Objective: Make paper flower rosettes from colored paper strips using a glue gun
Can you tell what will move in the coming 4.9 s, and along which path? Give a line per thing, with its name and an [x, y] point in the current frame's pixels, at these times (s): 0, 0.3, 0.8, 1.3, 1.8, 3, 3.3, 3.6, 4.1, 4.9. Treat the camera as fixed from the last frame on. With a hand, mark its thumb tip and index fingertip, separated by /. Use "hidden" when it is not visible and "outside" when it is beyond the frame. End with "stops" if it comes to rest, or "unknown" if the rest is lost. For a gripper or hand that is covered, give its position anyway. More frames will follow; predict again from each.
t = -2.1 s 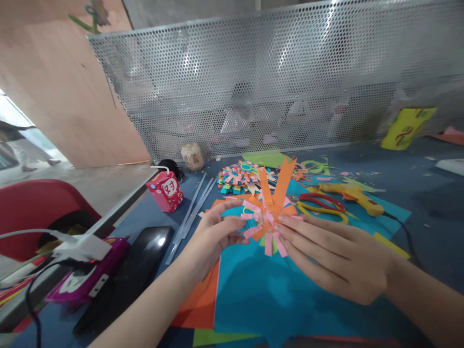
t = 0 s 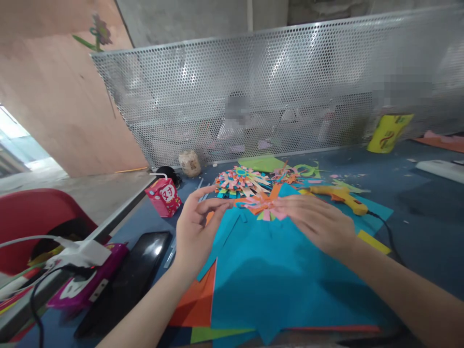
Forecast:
pink and orange paper rosette: [265, 204] [278, 198] [270, 221] [266, 217] [267, 209] [259, 262] [262, 272] stops
left hand: [228, 206]/[216, 189] [221, 206]/[218, 195] [226, 203]/[224, 198] [231, 206]/[228, 200] [232, 214]/[228, 241] [270, 240]/[272, 243] [294, 237]/[293, 238] [281, 211]/[278, 212] [288, 214]/[283, 214] [273, 214]/[272, 212]
right hand: [291, 216]/[278, 215] [287, 192]/[287, 188] [274, 212]/[273, 208] [275, 209]/[274, 206] [278, 203]/[276, 198] [290, 201]/[283, 184] [293, 201]/[284, 188] [285, 204]/[278, 195] [278, 258]/[268, 257] [282, 220]/[266, 208]

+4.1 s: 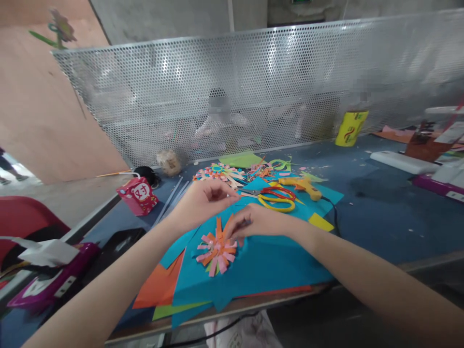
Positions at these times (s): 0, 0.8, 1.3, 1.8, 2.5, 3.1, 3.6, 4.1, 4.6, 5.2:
left hand: [238, 202]/[237, 203] [229, 204]/[232, 202] [224, 203]/[234, 202] [218, 199]/[235, 208] [226, 221]/[243, 203] [201, 197]/[236, 205] [211, 218]/[245, 203] [210, 219]/[247, 207] [216, 222]/[244, 203] [190, 240]/[239, 213]
right hand: [232, 241]/[224, 242] [237, 209]/[222, 199] [247, 187]/[241, 188] [237, 206]/[227, 202] [245, 201]/[233, 193] [238, 203]/[235, 198] [266, 189]/[258, 187] [250, 205]/[245, 204] [250, 202]/[246, 209] [240, 215]/[234, 216]

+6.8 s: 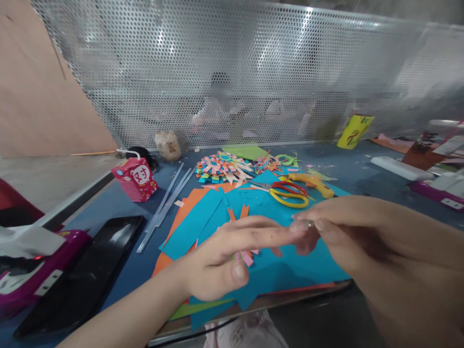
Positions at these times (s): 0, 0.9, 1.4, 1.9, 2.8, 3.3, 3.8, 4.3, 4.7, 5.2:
left hand: [244, 273]/[308, 231] [251, 273]/[298, 213] [244, 216]/[270, 186] [262, 215]/[270, 196] [334, 284]/[336, 215] [350, 266]/[291, 183] [327, 279]/[342, 193] [311, 304]/[324, 237] outside [294, 239]/[286, 195]
right hand: [314, 220]/[308, 231] [312, 213]/[321, 231] unknown

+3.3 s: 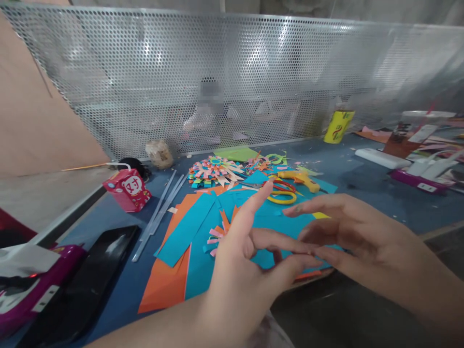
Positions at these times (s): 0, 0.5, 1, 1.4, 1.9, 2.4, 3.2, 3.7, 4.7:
yellow hot glue gun: [302, 179] [302, 179] [302, 179] [302, 179] [302, 179] [302, 179] [294, 176] [288, 153] [287, 149]
small blue paper strip: hidden hidden hidden hidden hidden [257, 209] [227, 193] [222, 192] hidden
left hand: [315, 252]/[267, 182] [299, 265]/[291, 189] [291, 290]/[300, 229] outside/[358, 339] [277, 234]/[270, 193] [258, 209]/[253, 213] [229, 188]/[227, 193] [223, 187]/[221, 193] [248, 190]/[248, 191]
right hand: [312, 250]/[303, 216] [307, 251]/[301, 202] [382, 159]/[384, 154] [277, 220]/[265, 208] [278, 217]/[264, 209] [268, 218]/[260, 209] [289, 179]/[302, 179] [286, 164]/[298, 156] [283, 160]/[290, 158]

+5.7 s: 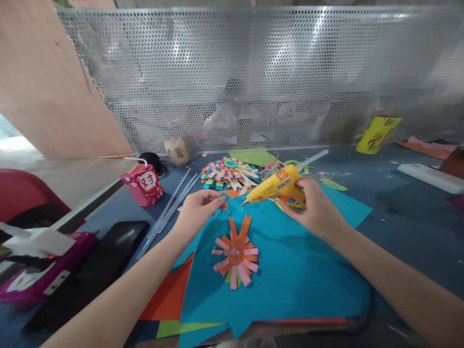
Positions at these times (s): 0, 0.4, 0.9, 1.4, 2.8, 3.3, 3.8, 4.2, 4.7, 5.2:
pink and orange paper rosette: [236, 256] [236, 256] [236, 256] [236, 256] [236, 256] [236, 256] [236, 256] [236, 258] [233, 240] [236, 228]
yellow hot glue gun: [281, 184] [279, 187] [278, 187] [275, 191] hidden [347, 197] stops
small blue paper strip: [225, 203] [223, 203] [223, 203] [222, 202] [230, 201] [243, 210] [255, 200] [263, 211] [279, 239] [269, 239]
left hand: [229, 197]/[225, 200] [224, 195]/[222, 200] [222, 195]/[221, 199] [224, 195]/[220, 199] [226, 197]/[224, 201] [245, 212]/[239, 216] [231, 274]/[237, 226] [217, 277]/[237, 259] [231, 224]/[228, 222] [225, 198]/[224, 201]
right hand: [281, 201]/[289, 189] [282, 201]/[289, 193] [283, 201]/[290, 197] [285, 202]/[287, 198] unknown

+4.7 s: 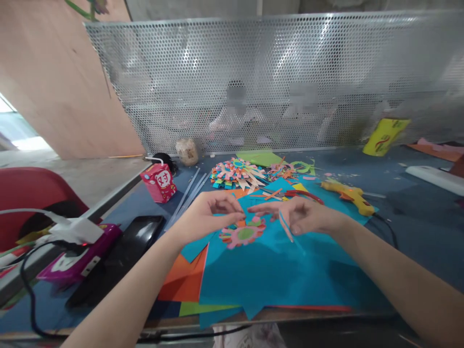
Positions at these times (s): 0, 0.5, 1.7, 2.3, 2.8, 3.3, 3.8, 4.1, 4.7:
pink and orange paper rosette: [245, 233] [246, 223] [255, 218] [259, 220] [262, 231] [276, 210] [282, 196] [280, 199] [275, 203]
small blue paper strip: [289, 231] [279, 231] [270, 207] [272, 209] [274, 214] [290, 197] [292, 181] [290, 183] [287, 187]
left hand: [244, 217]/[241, 216] [237, 195]/[235, 198] [248, 199]/[244, 190] [243, 198]/[241, 189] [245, 214]/[236, 186] [239, 199]/[228, 180] [237, 199]/[233, 188] stops
right hand: [291, 235]/[291, 233] [280, 230]/[277, 227] [269, 212]/[272, 214] [272, 208]/[275, 210] [274, 217]/[278, 218] [292, 197]/[293, 195] [292, 182]/[294, 183] [291, 184]/[294, 186] [288, 188]/[293, 190]

